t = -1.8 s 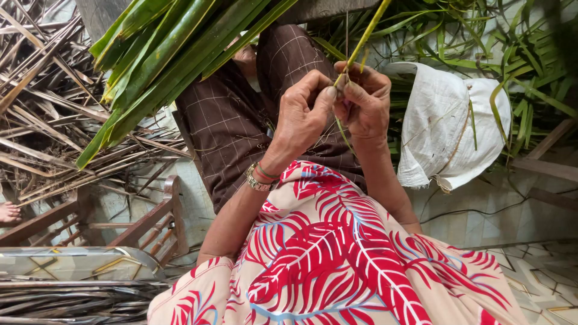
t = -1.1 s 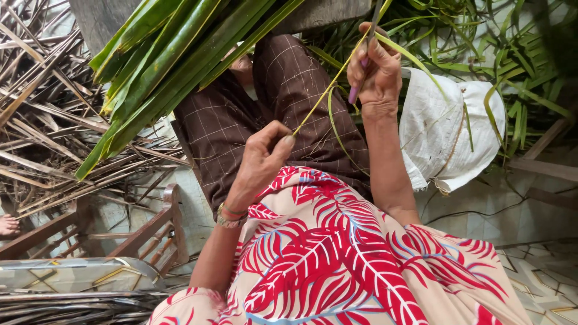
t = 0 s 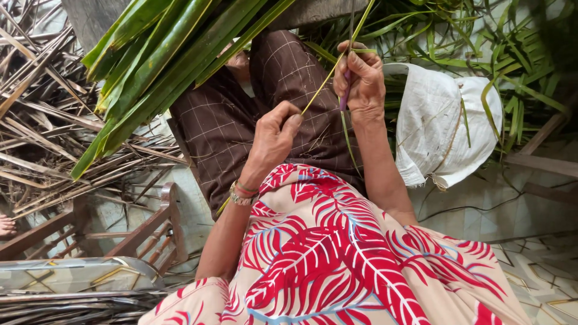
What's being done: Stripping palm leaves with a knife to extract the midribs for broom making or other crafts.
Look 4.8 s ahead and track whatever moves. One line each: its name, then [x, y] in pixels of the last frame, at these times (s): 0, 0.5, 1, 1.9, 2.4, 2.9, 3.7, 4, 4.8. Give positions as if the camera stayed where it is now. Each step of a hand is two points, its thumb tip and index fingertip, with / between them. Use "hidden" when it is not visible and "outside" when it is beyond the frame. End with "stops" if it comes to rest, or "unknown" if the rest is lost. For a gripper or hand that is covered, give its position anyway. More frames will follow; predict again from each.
knife with purple handle: [349, 56] [368, 44] [413, 27] [323, 87] [332, 87] [350, 82] [370, 72] [361, 79] [379, 85]
thin yellow-green palm midrib: [325, 83] [326, 85] [247, 76] [233, 123] [332, 85] [327, 101] [304, 121] [302, 126] [300, 127]
left hand: [299, 120]/[300, 123] [264, 162]/[267, 165] [198, 175]/[201, 174] [254, 114]/[250, 107] [291, 127]/[288, 121] [302, 130]/[307, 129] [280, 148]/[278, 148] [311, 119]/[310, 121] [308, 122]/[305, 119]
right hand: [352, 55]/[343, 46] [375, 34]/[365, 27] [431, 4]/[421, 7] [325, 96]/[313, 70] [331, 104]/[324, 80] [345, 102]/[340, 70] [370, 68]/[359, 52] [360, 86]/[351, 68] [368, 90]/[366, 65]

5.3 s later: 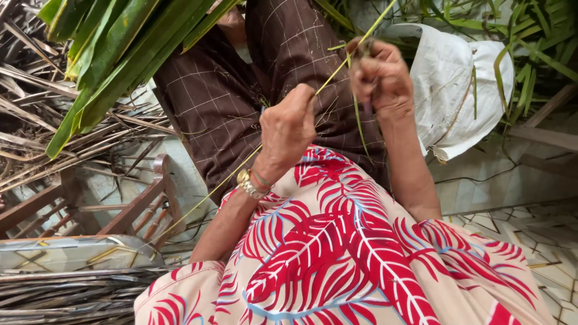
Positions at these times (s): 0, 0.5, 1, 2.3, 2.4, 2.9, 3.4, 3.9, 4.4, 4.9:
knife with purple handle: [366, 61] [392, 35] [451, 27] [457, 9] [435, 7] [419, 52] [428, 56] [427, 59] [416, 63] [403, 61]
thin yellow-green palm midrib: [298, 113] [302, 126] [314, 106] [279, 128] [222, 109] outside hidden hidden hidden hidden
left hand: [311, 100]/[312, 100] [310, 116]/[309, 119] [301, 121]/[300, 123] [265, 148]/[264, 149] [218, 138]/[213, 137] outside [85, 143]/[49, 141] [149, 117]/[138, 116] [122, 71]/[113, 61] [142, 2]/outside
right hand: [362, 65]/[351, 46] [393, 24]/[385, 12] outside outside [434, 5]/outside [419, 42]/[418, 39] [429, 45]/[427, 42] [425, 45]/[422, 44] [419, 50]/[415, 48] [405, 50]/[398, 47]

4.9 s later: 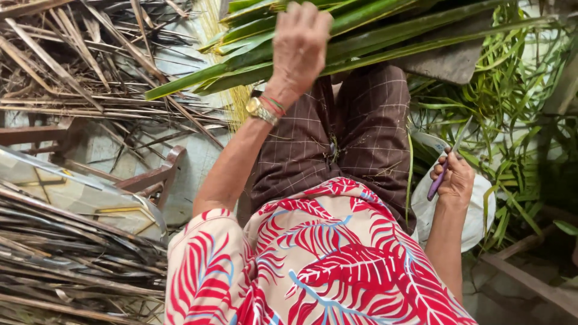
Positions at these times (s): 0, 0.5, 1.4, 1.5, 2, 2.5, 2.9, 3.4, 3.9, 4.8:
knife with purple handle: [449, 159] [450, 146] [412, 138] [413, 138] [410, 140] [412, 134] [409, 120] [487, 113] [571, 193] [455, 141]
green palm leaflet with yellow midrib: [424, 43] [424, 44] [409, 84] [409, 85] [413, 85] [427, 72] [447, 61] [493, 97] [431, 25] [501, 116]
left hand: [314, 25]/[320, 24] [341, 69]/[342, 70] [380, 103]/[376, 101] [382, 103]/[377, 99] [386, 102]/[384, 97] [385, 91]/[392, 87] [386, 90]/[393, 88] [376, 113]/[376, 116] [343, 76]/[343, 72] [438, 136]/[442, 134]
right hand: [454, 151]/[449, 147] [449, 145]/[451, 140] [410, 149]/[414, 137] [410, 148]/[414, 137] [409, 151]/[409, 142] [412, 141]/[406, 136] [408, 128]/[405, 124] [484, 108]/[483, 104] outside [448, 130]/[451, 127]

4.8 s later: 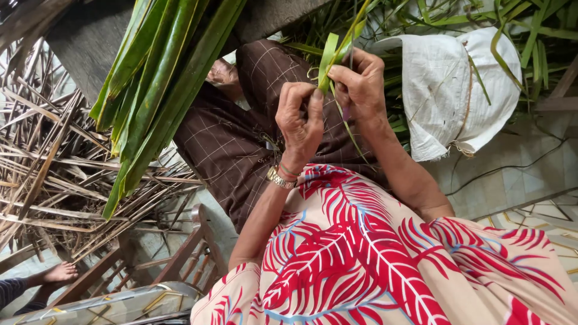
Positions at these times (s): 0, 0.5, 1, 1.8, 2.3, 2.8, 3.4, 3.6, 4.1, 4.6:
knife with purple handle: [348, 77] [366, 13] [351, 45] [325, 95] [350, 68] [379, 25] [404, 20] [321, 97] [316, 109] [329, 72]
green palm leaflet with yellow midrib: [348, 36] [270, 30] [187, 23] [338, 34] [342, 45] [334, 62] [297, 63] [326, 37] [337, 44] [324, 49]
green palm leaf blade strips: [329, 56] [344, 26] [380, 15] hidden hidden hidden hidden hidden hidden hidden
left hand: [318, 95]/[317, 94] [322, 84]/[325, 81] [296, 68]/[306, 60] [315, 90]/[321, 88] [311, 118]/[314, 120] [272, 164]/[274, 168] [254, 153]/[257, 154] [292, 107]/[294, 103] [303, 99]/[302, 99] [303, 103]/[301, 99]
right hand: [333, 72]/[332, 68] [350, 15]/[350, 15] outside [327, 100]/[323, 83] [347, 60]/[341, 43] [380, 4]/outside [391, 3]/outside [326, 108]/[318, 83] [314, 106]/[308, 91] [328, 68]/[320, 55]

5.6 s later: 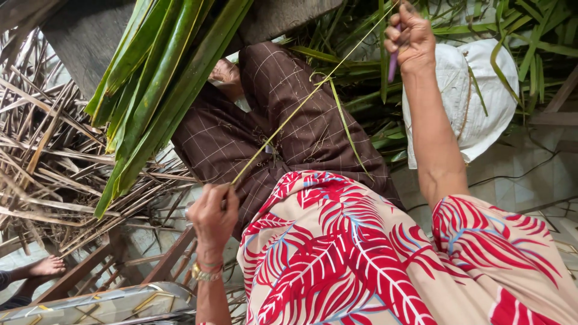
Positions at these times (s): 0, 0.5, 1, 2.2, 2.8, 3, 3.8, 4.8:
knife with purple handle: [397, 29] [457, 52] [338, 103] [410, 57] [362, 88] [401, 56] [367, 77] [398, 61]
green palm leaflet with yellow midrib: [316, 90] [190, 69] [247, 125] [318, 115] [298, 141] [298, 139] [317, 125] [294, 141]
left hand: [230, 185]/[230, 189] [246, 142]/[243, 137] [320, 99]/[313, 100] [312, 129]/[314, 129] [320, 117]/[318, 121] [314, 123]/[315, 125] [317, 126]/[321, 130] [297, 142]/[298, 142]
right hand: [407, 5]/[405, 2] [427, 8]/[435, 30] [337, 108]/[331, 89] [412, 28]/[411, 25] [352, 71]/[348, 68] [398, 36]/[399, 27] [362, 61]/[355, 58] [413, 28]/[405, 25]

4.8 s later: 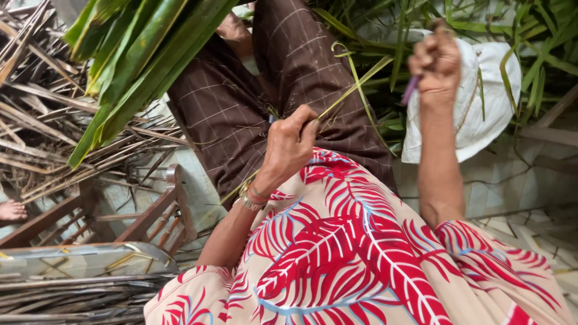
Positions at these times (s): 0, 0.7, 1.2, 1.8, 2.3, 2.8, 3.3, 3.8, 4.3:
knife with purple handle: [424, 59] [421, 90] [418, 95] [403, 99] [414, 80] [413, 29] [420, 4] outside [504, 12]
green palm leaflet with yellow midrib: [312, 124] [139, 152] [156, 127] hidden hidden hidden hidden hidden hidden
long narrow green palm leaflet: hidden hidden hidden hidden hidden [376, 24] outside outside outside
left hand: [314, 125]/[315, 125] [125, 148]/[137, 140] [163, 143]/[165, 136] [266, 164]/[269, 144] [356, 82]/[356, 57] [403, 16]/[404, 14] [416, 3]/outside outside [417, 49]/[413, 54]
right hand: [448, 25]/[440, 21] [420, 68]/[416, 66] [416, 75]/[414, 75] [400, 82]/[402, 81] [412, 74]/[416, 68] [405, 21]/[406, 31] outside outside outside

